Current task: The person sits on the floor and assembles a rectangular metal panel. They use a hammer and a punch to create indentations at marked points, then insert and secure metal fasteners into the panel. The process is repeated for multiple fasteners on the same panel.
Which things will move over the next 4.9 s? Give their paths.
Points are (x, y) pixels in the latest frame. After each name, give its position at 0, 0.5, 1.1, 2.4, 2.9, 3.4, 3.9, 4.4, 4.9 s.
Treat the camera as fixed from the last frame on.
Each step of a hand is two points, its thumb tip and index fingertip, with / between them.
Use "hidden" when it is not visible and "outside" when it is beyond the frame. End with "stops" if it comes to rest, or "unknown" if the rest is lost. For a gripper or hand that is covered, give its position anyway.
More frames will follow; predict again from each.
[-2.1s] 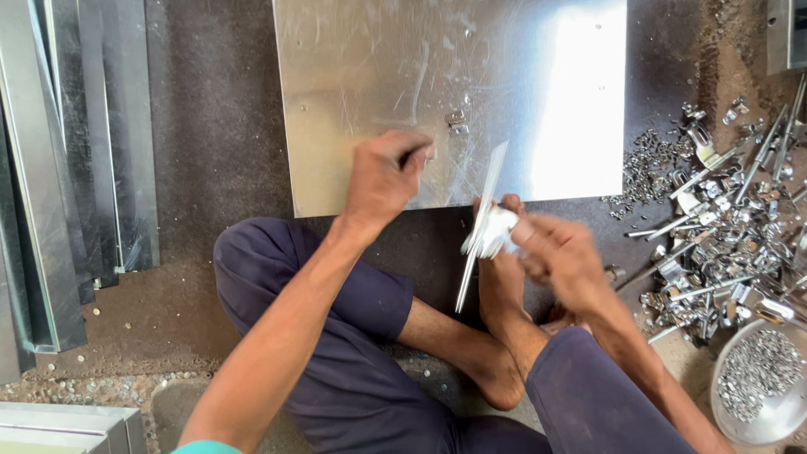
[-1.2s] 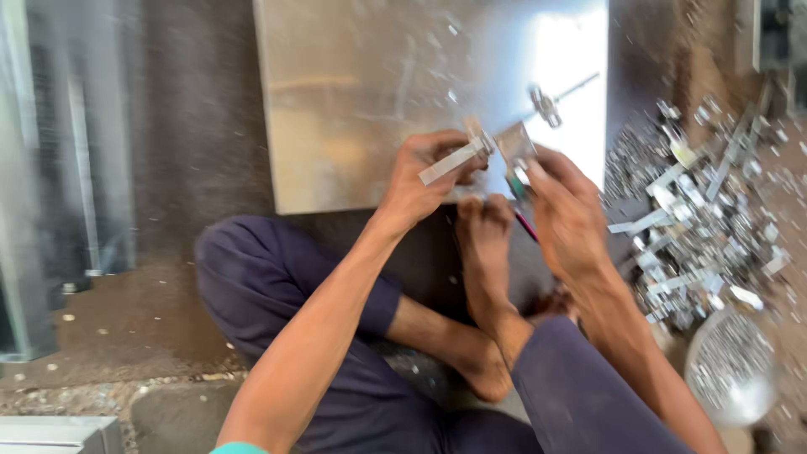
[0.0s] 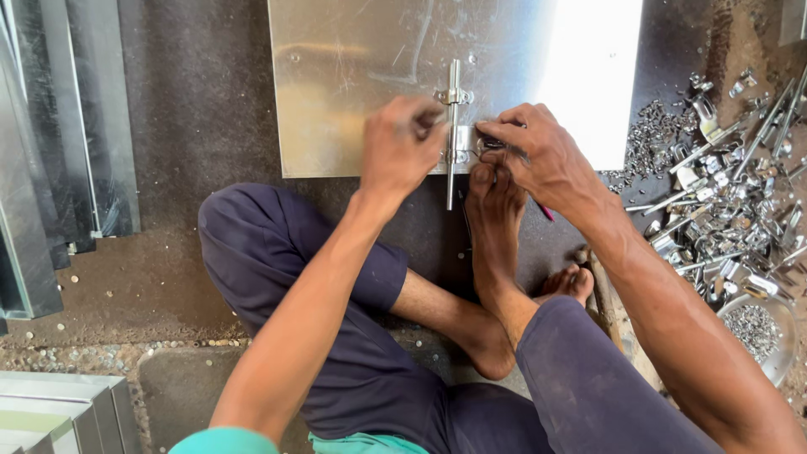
sliding bolt latch with hasp: (455, 136) (455, 140) (465, 138) (467, 125) (462, 130) (463, 131) (465, 142) (462, 136) (461, 127)
pink marker pen: (545, 211) (544, 195) (544, 178) (457, 156) (484, 70) (462, 71) (544, 145) (489, 134) (526, 145)
left hand: (448, 125)/(443, 112) (459, 85)/(440, 58) (465, 152)/(461, 61) (463, 144)/(457, 55) (457, 145)/(456, 55) (447, 137)/(451, 41) (460, 147)/(433, 53) (445, 117)/(434, 101) (484, 149)/(490, 122)
right hand: (506, 153)/(482, 127) (513, 161)/(518, 140) (523, 183)/(534, 172) (449, 164)/(450, 146) (473, 73)/(478, 64) (454, 78)/(453, 64) (537, 136)/(528, 141) (488, 150)/(476, 146) (523, 151)/(528, 138)

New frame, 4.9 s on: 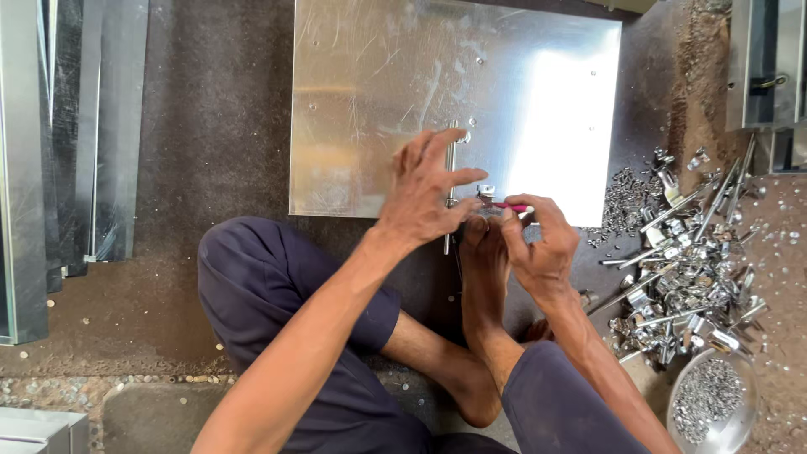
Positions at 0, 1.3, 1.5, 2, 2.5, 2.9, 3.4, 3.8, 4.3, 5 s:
rectangular metal panel: (451, 113) (451, 113) (451, 113) (451, 113) (494, 116) (499, 143) (498, 153) (497, 176) stops
sliding bolt latch with hasp: (451, 185) (452, 178) (435, 181) (241, 178) stops
pink marker pen: (511, 206) (552, 261) (549, 269) (542, 287) stops
wooden-handled ball-peen hammer: (585, 344) (585, 344) (585, 344) (585, 344) (585, 344) (585, 344) (585, 344) (585, 344) (617, 395) (551, 289)
steel punch: (463, 269) (463, 269) (463, 269) (463, 269) (463, 269) (463, 269) (463, 269) (459, 255) (452, 233) (477, 228)
left hand: (476, 209)/(482, 185) (469, 192)/(439, 134) (429, 167)/(434, 124) (241, 118)/(199, 79) (368, 186)/(380, 187) (389, 220)/(397, 224) (387, 229)/(395, 233) (444, 295)/(456, 281) (463, 245)/(467, 237) (476, 233)/(480, 225)
right hand: (510, 212)/(515, 202) (548, 267)/(557, 270) (528, 239)/(540, 231) (587, 253)/(591, 252) (654, 218)/(638, 227) (634, 239)/(630, 248) (610, 239)/(608, 243) (603, 309)/(619, 292) (530, 313)/(532, 296) (580, 352)/(580, 360)

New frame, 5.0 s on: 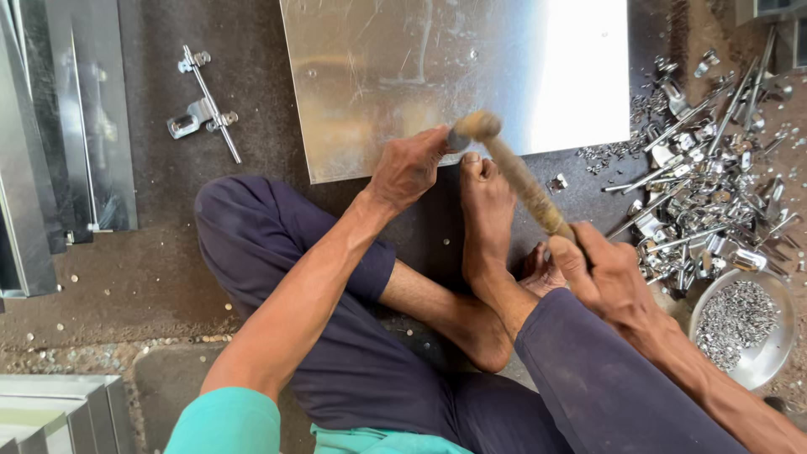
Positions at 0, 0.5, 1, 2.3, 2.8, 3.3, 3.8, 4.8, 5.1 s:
wooden-handled ball-peen hammer: (523, 183) (555, 190) (624, 206) (655, 163) (593, 185) (640, 185) (662, 84) (503, 134) (632, 95)
steel punch: (454, 141) (440, 128) (467, 140) (494, 106) (498, 116) (499, 122) (266, 112) (423, 65) (444, 78)
left hand: (450, 143)/(452, 133) (442, 132)/(453, 119) (469, 148)/(469, 136) (496, 122)/(499, 104) (492, 130)/(499, 103) (500, 133)/(508, 122) (281, 96)/(281, 102) (431, 80)/(436, 70) (445, 95)/(448, 69)
right hand: (559, 245)/(564, 259) (573, 252)/(573, 260) (605, 260)/(599, 259) (623, 238)/(611, 242) (618, 257)/(611, 270) (635, 261)/(616, 273) (595, 131)/(624, 128) (511, 188)/(522, 190) (595, 191)/(589, 191)

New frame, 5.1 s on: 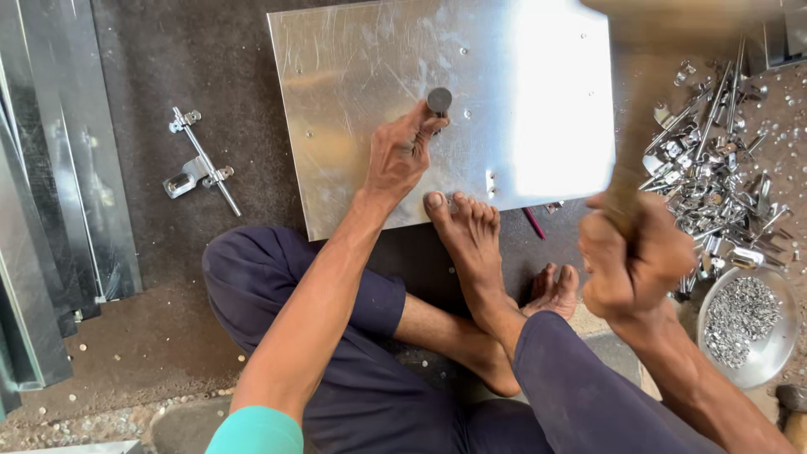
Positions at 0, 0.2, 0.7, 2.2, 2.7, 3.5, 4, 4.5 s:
rectangular metal panel: (448, 111) (448, 111) (448, 111) (426, 132) (403, 102) stops
sliding bolt latch with hasp: (203, 164) (203, 164) (203, 164) (203, 164) (191, 182) (205, 175) (190, 199) (190, 199)
metal bolt guide bracket: (217, 177) (217, 177) (217, 177) (217, 177) (200, 197) (204, 207) (362, 241) (447, 201)
wooden-handled ball-peen hammer: (637, 126) (503, 162) (576, 152) (521, 306) stops
steel punch: (436, 107) (438, 115) (437, 96) hidden (590, 259) (624, 254) stops
left hand: (438, 122)/(439, 97) (436, 124)/(438, 97) (439, 111)/(444, 99) (336, 211)/(367, 218) (216, 211)/(162, 185) (212, 221)/(163, 194) (362, 261)/(360, 245) (445, 228)/(444, 205)
right hand: (606, 222)/(599, 218) (533, 226)/(545, 229) (569, 223)/(577, 235) (533, 203)/(525, 197) (588, 196)/(587, 184) (572, 175)/(573, 169) (568, 168)/(570, 172) (461, 222)/(462, 213)

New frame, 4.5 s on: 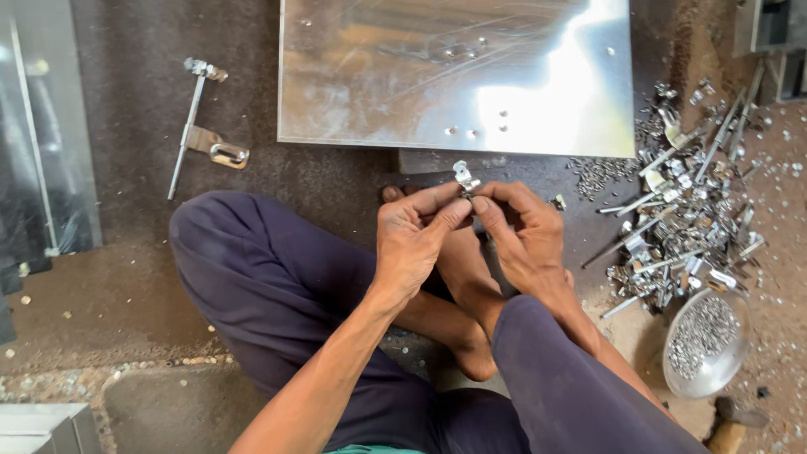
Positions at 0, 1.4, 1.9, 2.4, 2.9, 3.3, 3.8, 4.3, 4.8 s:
rectangular metal panel: (454, 63) (454, 63) outside (512, 42) (458, 24) (439, 9) (415, 9) (429, 18) (426, 29)
metal bolt guide bracket: (465, 179) (473, 118) hidden hidden hidden hidden hidden hidden hidden
dark metal anvil block: (448, 160) (448, 160) (448, 160) (448, 160) (472, 156) (491, 153) (476, 142) hidden hidden
left hand: (463, 206)/(463, 183) (462, 103)/(458, 99) (433, 155)/(426, 80) (479, 139)/(467, 123) (473, 114)/(480, 139) (438, 81)/(446, 94) (419, 78)/(419, 88) (420, 147)/(422, 150) (429, 147)/(428, 150)
right hand: (479, 203)/(480, 194) (497, 116)/(496, 99) (513, 133)/(534, 114) (543, 100)/(555, 115) (524, 137)/(497, 123) (458, 176)/(513, 119) (527, 114)/(517, 97) (554, 152)/(549, 152) (558, 139)/(553, 149)

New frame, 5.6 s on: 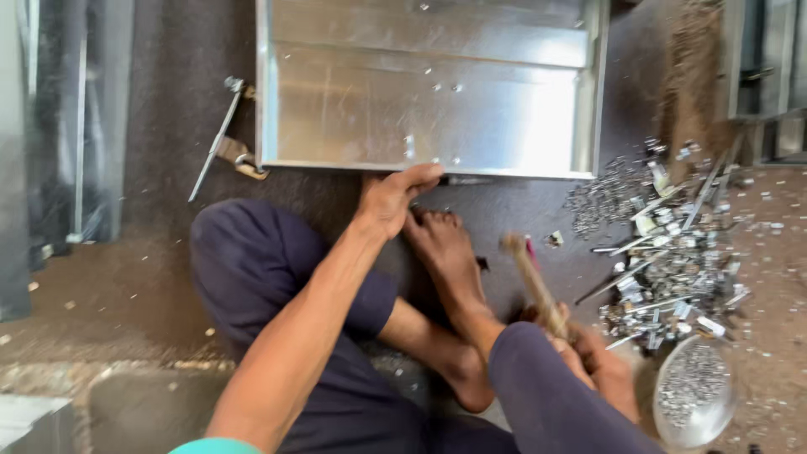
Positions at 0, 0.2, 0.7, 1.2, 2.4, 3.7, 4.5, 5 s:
rectangular metal panel: (431, 76) (436, 83) (432, 88) (429, 89) (473, 84) (492, 99) stops
small metal latch staple: (555, 238) (555, 238) (555, 238) (555, 238) (555, 238) (555, 238) (559, 247) (480, 141)
wooden-handled ball-peen hammer: (540, 293) (521, 243) (497, 203) (634, 300) (588, 141) (558, 266) (568, 386) (568, 386)
left hand: (431, 173)/(424, 158) (436, 172)/(427, 160) (434, 167)/(435, 161) (431, 169)/(422, 158) (466, 172)/(458, 169) (445, 177)/(436, 159) (577, 254)/(584, 243) (510, 144)/(514, 126)
right hand: (556, 340)/(565, 317) (529, 287)/(532, 276) (513, 249)/(523, 264) (509, 252)/(522, 253) (559, 214)/(553, 228) (537, 249)/(529, 257) (620, 280)/(629, 269) (598, 244)/(606, 243)

